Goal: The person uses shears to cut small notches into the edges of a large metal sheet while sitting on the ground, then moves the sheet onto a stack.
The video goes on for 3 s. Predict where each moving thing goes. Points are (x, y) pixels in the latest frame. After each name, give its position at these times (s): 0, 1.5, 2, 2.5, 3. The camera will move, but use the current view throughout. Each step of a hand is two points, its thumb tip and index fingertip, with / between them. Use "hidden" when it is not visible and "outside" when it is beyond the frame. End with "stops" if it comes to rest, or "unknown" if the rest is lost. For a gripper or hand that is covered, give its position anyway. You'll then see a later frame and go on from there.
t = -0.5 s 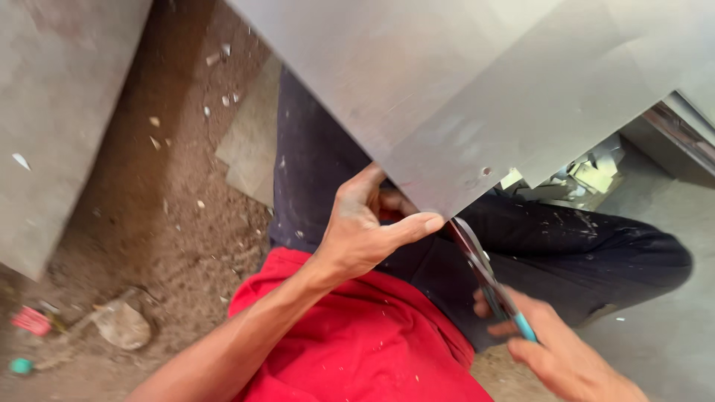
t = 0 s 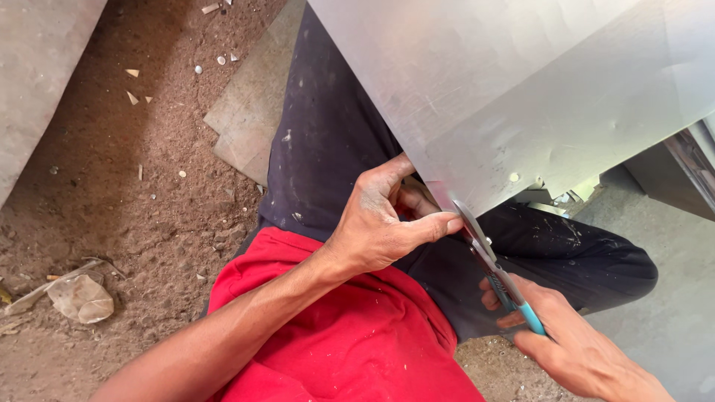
large silver metal sheet: (508, 84) (540, 84) (636, 173) (604, 154) (608, 130)
metal shears with teal handles: (495, 271) (521, 317) (558, 332) (518, 356) (538, 295)
left hand: (454, 222)/(455, 174) (531, 226)/(531, 221) (633, 300)/(628, 296) (507, 132)/(504, 135) (586, 210)/(580, 210)
right hand: (522, 339)/(496, 280) (492, 373)/(481, 345) (518, 369)/(513, 355) (483, 386)/(472, 373) (532, 359)/(516, 322)

